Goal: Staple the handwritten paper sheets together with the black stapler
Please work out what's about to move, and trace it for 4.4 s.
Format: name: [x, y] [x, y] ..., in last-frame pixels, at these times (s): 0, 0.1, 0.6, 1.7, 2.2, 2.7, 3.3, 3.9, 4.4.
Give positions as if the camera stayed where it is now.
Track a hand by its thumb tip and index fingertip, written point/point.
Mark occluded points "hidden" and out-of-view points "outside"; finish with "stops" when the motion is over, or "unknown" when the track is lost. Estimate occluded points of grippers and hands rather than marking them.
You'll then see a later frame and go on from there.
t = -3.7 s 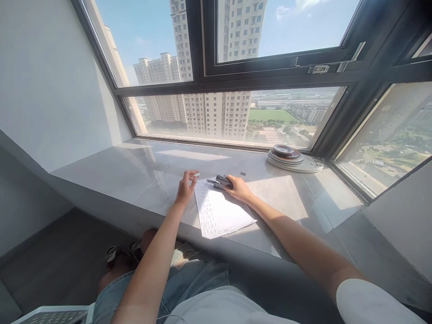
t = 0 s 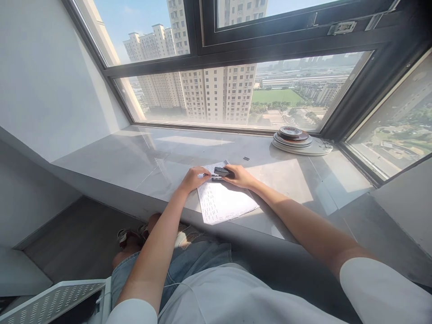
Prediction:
left hand: [211, 176]/[212, 176] [210, 176]/[212, 176] [204, 176]/[210, 175] [206, 174]/[208, 171] [209, 174]/[201, 176] [203, 175]/[194, 178] [207, 176]/[195, 179] [208, 176]/[196, 177] [210, 175]/[198, 180]

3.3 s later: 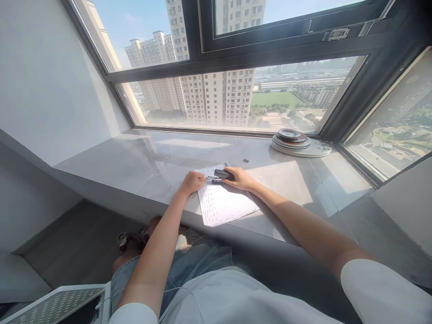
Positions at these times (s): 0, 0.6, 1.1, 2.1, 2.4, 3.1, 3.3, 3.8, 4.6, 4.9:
black stapler: [222, 176] [222, 176] [223, 176] [223, 176] [228, 173] [245, 166] [242, 169] [242, 172] [239, 176] [239, 177]
handwritten paper sheets: [224, 199] [224, 199] [224, 199] [226, 199] [226, 198] [221, 195] [218, 195] [215, 187] stops
left hand: [207, 179]/[195, 181] [208, 178]/[196, 180] [210, 177]/[199, 182] [212, 177]/[207, 184] [214, 177]/[205, 183] [211, 179]/[205, 182] [220, 182]/[219, 182] [233, 193]/[241, 186] [231, 190]/[241, 184] [232, 189]/[242, 184]
right hand: [224, 180]/[224, 177] [224, 180]/[224, 176] [224, 180]/[223, 176] [224, 180]/[224, 176] [227, 175]/[227, 170] [244, 167]/[244, 162] [243, 171]/[242, 167] [245, 173]/[242, 172] [237, 163]/[238, 173] [237, 165]/[238, 175]

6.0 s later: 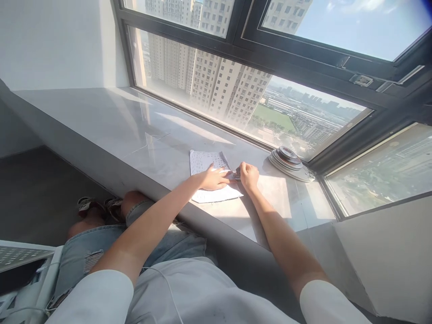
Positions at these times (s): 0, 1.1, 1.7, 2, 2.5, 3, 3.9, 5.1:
black stapler: [236, 174] [247, 172] [247, 172] [247, 172] [247, 172] [253, 174] [233, 180] [244, 185]
handwritten paper sheets: [213, 177] [212, 179] [211, 179] [211, 179] [211, 180] [211, 179] [213, 183] [228, 198]
left hand: [226, 186]/[234, 185] [225, 186]/[235, 179] [225, 186]/[233, 181] [224, 185]/[231, 182] [224, 185]/[231, 180] [222, 179]/[231, 178] [212, 168]/[210, 159] [217, 174]/[216, 169]
right hand: [243, 163]/[238, 173] [247, 164]/[241, 174] [246, 164]/[241, 174] [246, 164]/[240, 174] [246, 164]/[242, 175] [251, 163]/[241, 173] [227, 167]/[227, 181] [227, 171]/[234, 183]

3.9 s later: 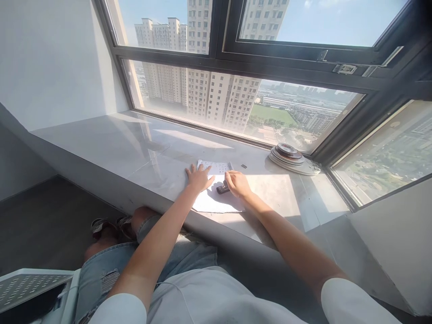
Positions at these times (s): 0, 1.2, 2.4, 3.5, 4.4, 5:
black stapler: [224, 186] [236, 189] [187, 190] stops
handwritten paper sheets: [216, 189] [233, 202] [234, 202] [199, 194] [213, 194] [216, 191]
left hand: [213, 175]/[210, 166] [218, 180]/[217, 175] [195, 172]/[194, 166] [179, 171]/[175, 168] [191, 178]/[194, 177] [197, 181]/[201, 174]
right hand: [226, 172]/[228, 186] [226, 176]/[236, 187] [237, 171]/[235, 165] [204, 165]/[203, 163] [224, 167]/[224, 169] [238, 170]/[236, 170]

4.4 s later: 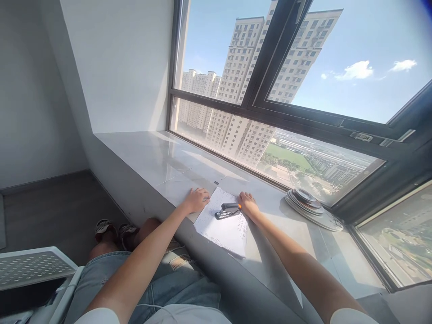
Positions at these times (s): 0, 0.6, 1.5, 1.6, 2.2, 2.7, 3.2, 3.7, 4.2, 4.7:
black stapler: [229, 211] [229, 211] [259, 209] [259, 209] [255, 209] [258, 210] [263, 212] [265, 212] [278, 208] [263, 209]
handwritten paper sheets: [225, 221] [231, 219] [236, 220] [238, 221] [241, 221] [241, 221] [241, 221] [241, 221] [241, 223] [239, 224]
left hand: [209, 200]/[211, 200] [214, 205]/[218, 199] [227, 221]/[227, 203] [227, 221]/[227, 203] [227, 220]/[227, 204] [226, 218]/[229, 206] [225, 213]/[229, 203] [227, 214]/[233, 203] [229, 214]/[231, 196] [229, 212]/[232, 205]
right hand: [239, 197]/[240, 199] [255, 204]/[252, 203] [247, 217]/[243, 201] [247, 217]/[243, 201] [248, 216]/[244, 202] [242, 217]/[243, 202] [242, 221]/[246, 217] [244, 215]/[246, 219] [251, 216]/[248, 209] [249, 221]/[239, 207]

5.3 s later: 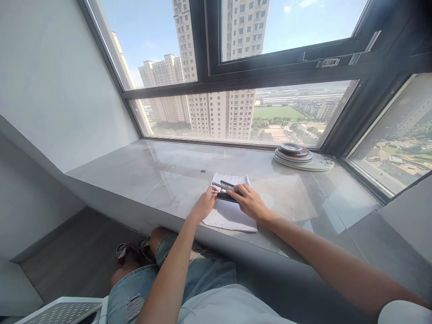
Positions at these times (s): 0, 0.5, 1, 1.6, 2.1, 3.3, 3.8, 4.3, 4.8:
black stapler: [227, 192] [235, 186] [233, 190] [228, 189] [228, 189] [229, 188] [235, 193] stops
silver staple strip: hidden hidden hidden hidden hidden hidden [245, 179] [265, 180] hidden
left hand: [216, 193]/[219, 193] [220, 193]/[225, 193] [224, 199]/[229, 196] [228, 204]/[230, 206] [229, 207]/[231, 204] [227, 209]/[232, 191] [227, 206]/[231, 189] [227, 206]/[232, 195] [200, 178]/[202, 175]
right hand: [239, 199]/[225, 192] [236, 191]/[236, 189] [233, 193]/[232, 188] [228, 203]/[229, 203] [230, 199]/[230, 200] [231, 196]/[231, 199] [246, 181]/[244, 183] [269, 182]/[268, 180] [266, 177]/[264, 177]

